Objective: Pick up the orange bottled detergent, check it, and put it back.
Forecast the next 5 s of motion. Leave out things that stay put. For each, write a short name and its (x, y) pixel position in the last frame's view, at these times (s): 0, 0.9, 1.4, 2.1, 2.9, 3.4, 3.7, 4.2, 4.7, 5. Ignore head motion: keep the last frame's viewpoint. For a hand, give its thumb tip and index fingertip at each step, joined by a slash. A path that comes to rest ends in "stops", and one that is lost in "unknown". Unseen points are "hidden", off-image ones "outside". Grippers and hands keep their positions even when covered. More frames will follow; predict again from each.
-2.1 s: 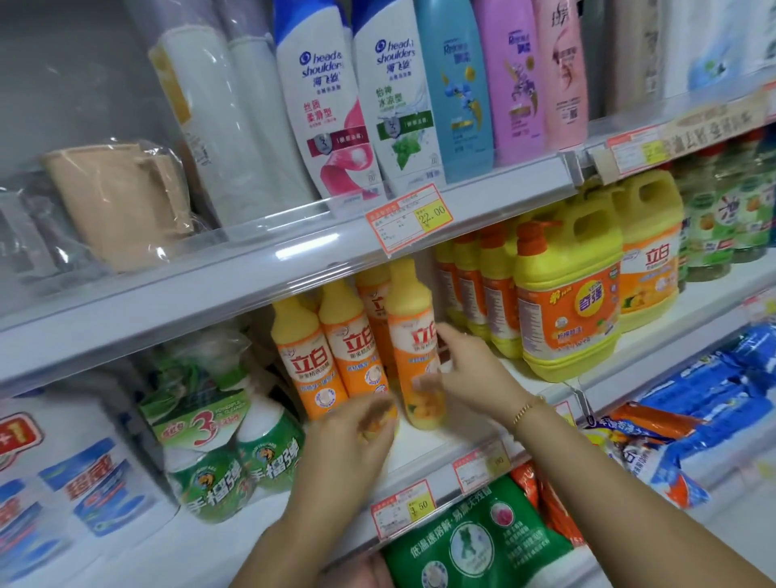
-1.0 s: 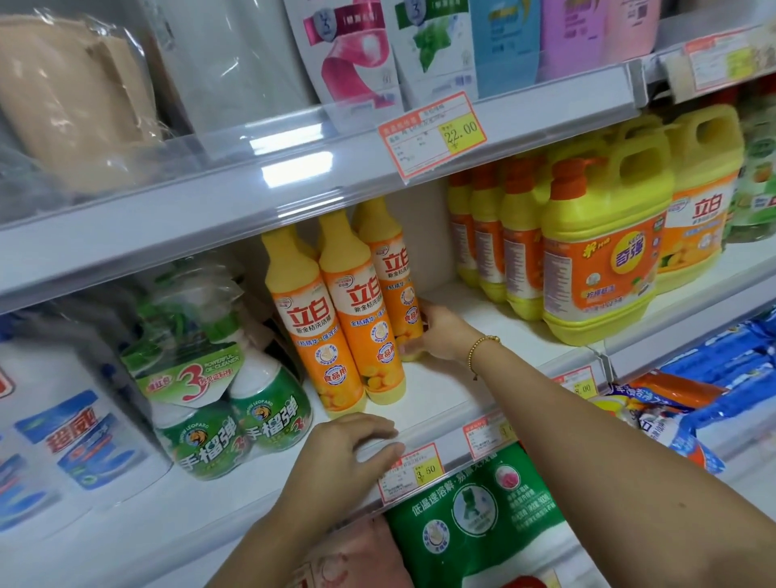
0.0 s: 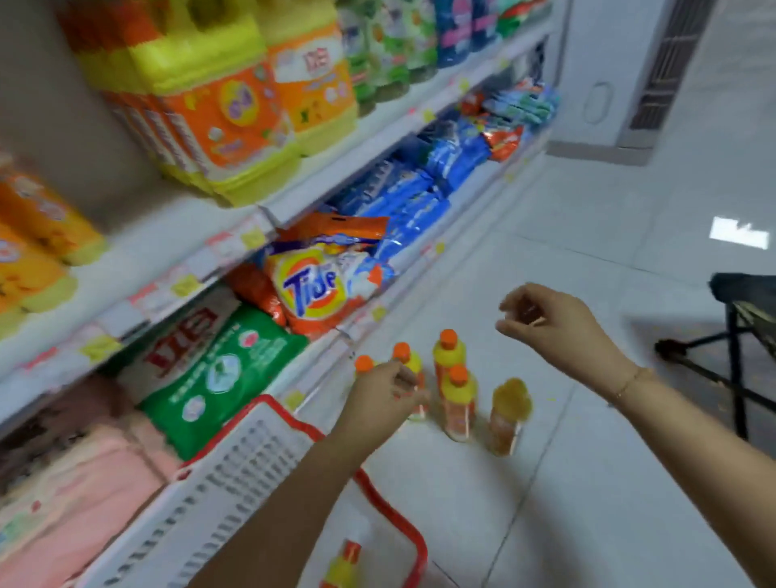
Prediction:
orange detergent bottle with yellow cap: (508, 417) (523, 398) (228, 120) (58, 160) (45, 175) (29, 190) stops
orange detergent bottle with orange cap: (458, 404) (448, 389) outside outside outside outside outside (87, 126) (67, 147) (57, 141)
left hand: (427, 400)/(417, 388) (461, 382)/(435, 356) outside outside outside outside outside (103, 312)/(102, 295) (93, 308)/(87, 311) (95, 309)/(90, 311)
right hand: (500, 330)/(502, 318) (506, 425)/(513, 394) (175, 223)/(217, 156) (2, 200)/(48, 153) (58, 265)/(63, 219) (22, 230)/(52, 196) (5, 337)/outside (97, 209)/(108, 163) (83, 224)/(93, 177) (78, 217)/(88, 176)

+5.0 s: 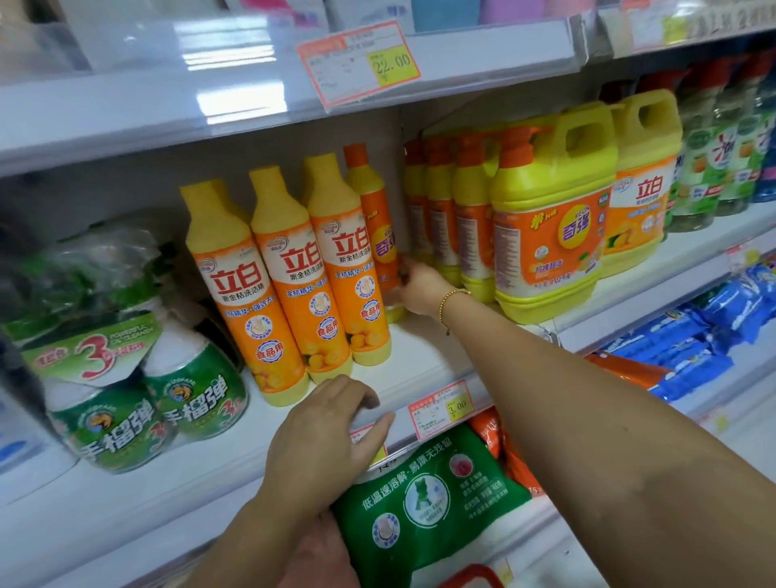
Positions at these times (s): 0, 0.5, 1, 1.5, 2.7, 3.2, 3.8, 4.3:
orange detergent bottle with orange cap: (377, 233) (375, 197) stops
orange detergent bottle with orange cap: outside outside outside outside (418, 298) (368, 292) (348, 281) (362, 277)
orange detergent bottle with orange cap: outside outside outside outside (587, 248) (443, 236) (425, 224) (414, 224)
left hand: (391, 414)/(376, 408) (413, 393)/(388, 389) outside outside (447, 326)/(411, 241) (393, 297)/(361, 220) (358, 279)/(341, 231) (371, 276)/(357, 220)
right hand: (372, 300)/(385, 264) (490, 354)/(506, 371) outside outside (518, 296)/(567, 259) (421, 270)/(459, 246) (417, 302)/(439, 293) (410, 302)/(429, 286)

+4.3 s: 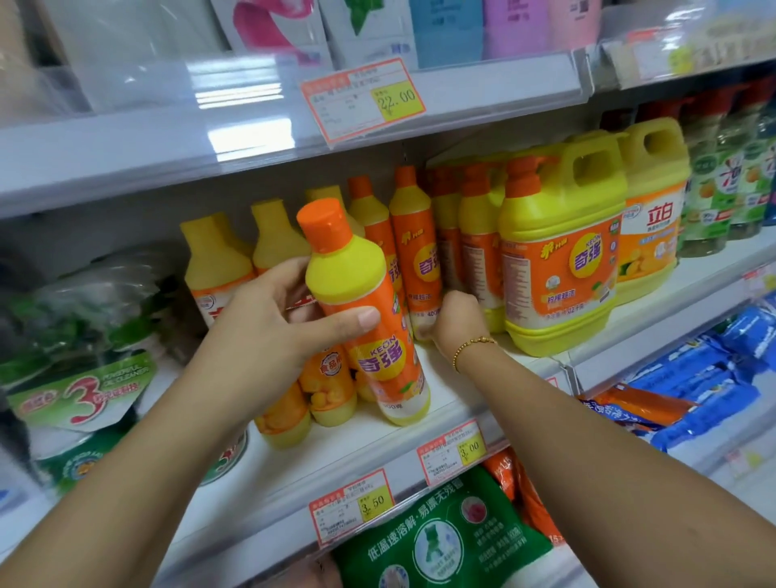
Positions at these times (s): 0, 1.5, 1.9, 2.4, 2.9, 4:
orange detergent bottle with orange cap: (366, 315) (397, 277) stops
orange detergent bottle with orange cap: outside outside outside outside outside (442, 263)
left hand: (376, 315)/(361, 254) (402, 468)/(389, 449) (486, 538)/(459, 510) outside outside (401, 458)/(380, 455)
right hand: (416, 333)/(435, 316) (407, 343)/(404, 300) (545, 421)/(552, 425) outside outside (424, 261)/(454, 240)

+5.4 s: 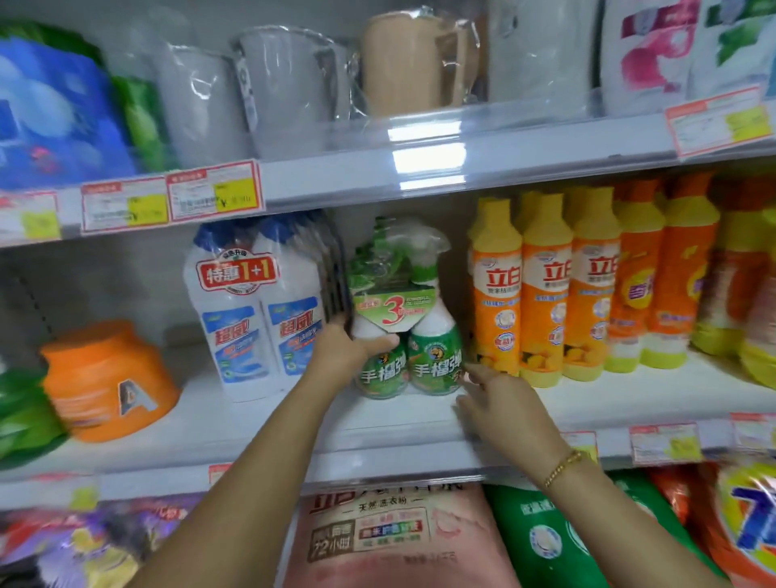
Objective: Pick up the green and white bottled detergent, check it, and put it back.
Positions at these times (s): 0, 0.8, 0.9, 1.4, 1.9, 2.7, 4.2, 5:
green and white spray bottle twin pack: (404, 315) (449, 356) (452, 366) (313, 456) (203, 541) (181, 476) outside outside
left hand: (400, 348)/(370, 321) (454, 438)/(418, 353) (458, 454)/(421, 359) outside/(270, 477) outside/(182, 563) outside outside outside
right hand: (457, 390)/(454, 367) (482, 422)/(479, 343) (484, 449)/(466, 363) outside/(429, 396) (352, 510)/(350, 389) outside/(206, 518) outside/(171, 581) outside

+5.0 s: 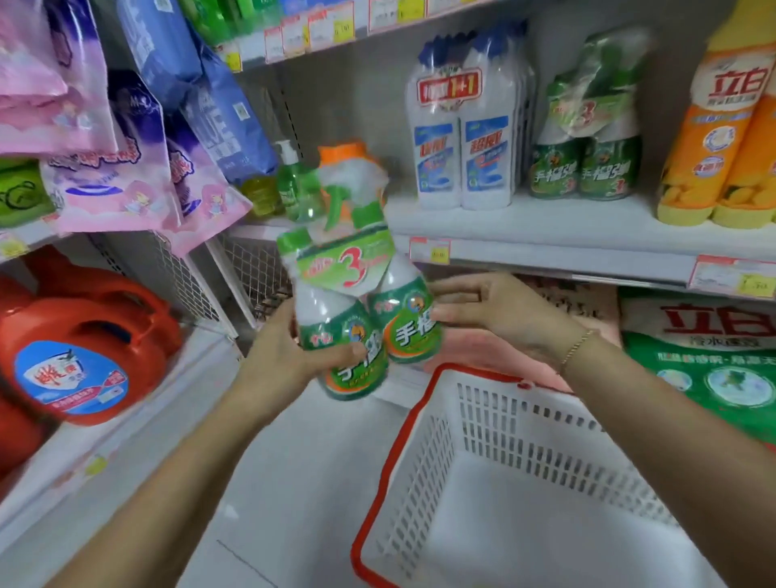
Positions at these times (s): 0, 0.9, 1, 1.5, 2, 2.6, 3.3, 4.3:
green and white spray bottle twin pack: (359, 285) (357, 451) (351, 462) (347, 472) stops
green and white spray bottle twin pack: (589, 124) (589, 124) (589, 124) (589, 124) (589, 124) (594, 132) (501, 151) (375, 181)
left hand: (365, 358)/(340, 304) (363, 502)/(338, 464) (359, 508)/(334, 470) (357, 392)/(345, 353) (574, 178)/(547, 157) (606, 178)/(562, 149) (519, 225)/(473, 151) (379, 221)/(353, 210)
right hand: (432, 318)/(422, 290) (469, 392)/(469, 376) (468, 391)/(467, 374) (531, 272)/(535, 262) (622, 223)/(660, 228) (614, 218)/(658, 237) (526, 229)/(551, 180) (441, 235)/(458, 157)

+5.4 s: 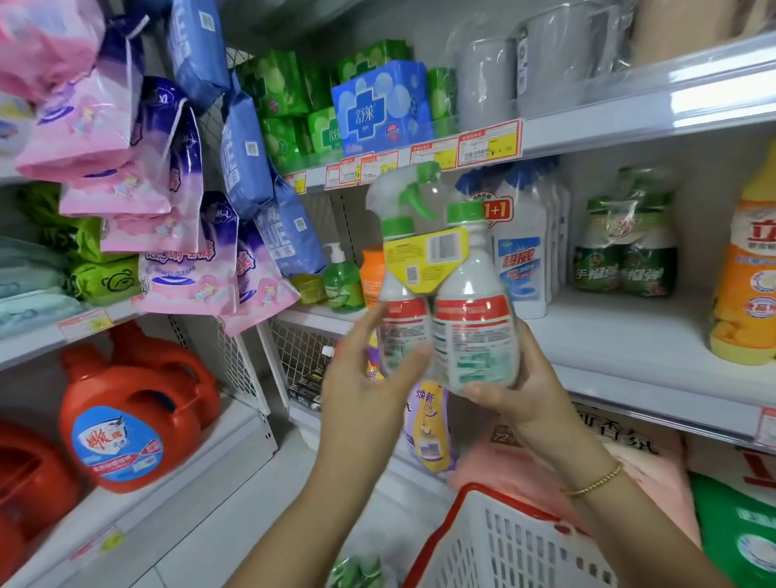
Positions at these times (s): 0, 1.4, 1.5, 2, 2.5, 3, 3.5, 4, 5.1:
green and white spray bottle twin pack: (443, 285) (372, 376) (348, 387) (278, 491) (336, 529) (312, 556) (312, 551) hidden hidden
green and white spray bottle twin pack: (626, 236) (626, 236) (626, 236) (626, 236) (626, 236) (626, 236) (626, 236) (626, 236) (611, 248)
left hand: (435, 346)/(392, 293) (354, 392)/(375, 381) (328, 404)/(349, 394) (281, 528)/(272, 500) (335, 576)/(327, 532) outside/(309, 567) (325, 483)/(313, 482) (597, 300)/(573, 280) (631, 287)/(594, 258)
right hand: (455, 399)/(470, 307) (445, 394)/(421, 388) (414, 402)/(396, 394) (441, 523)/(444, 508) (436, 518)/(441, 504) (429, 519)/(435, 503) (481, 418)/(512, 429) (742, 350)/outside (772, 346)/outside

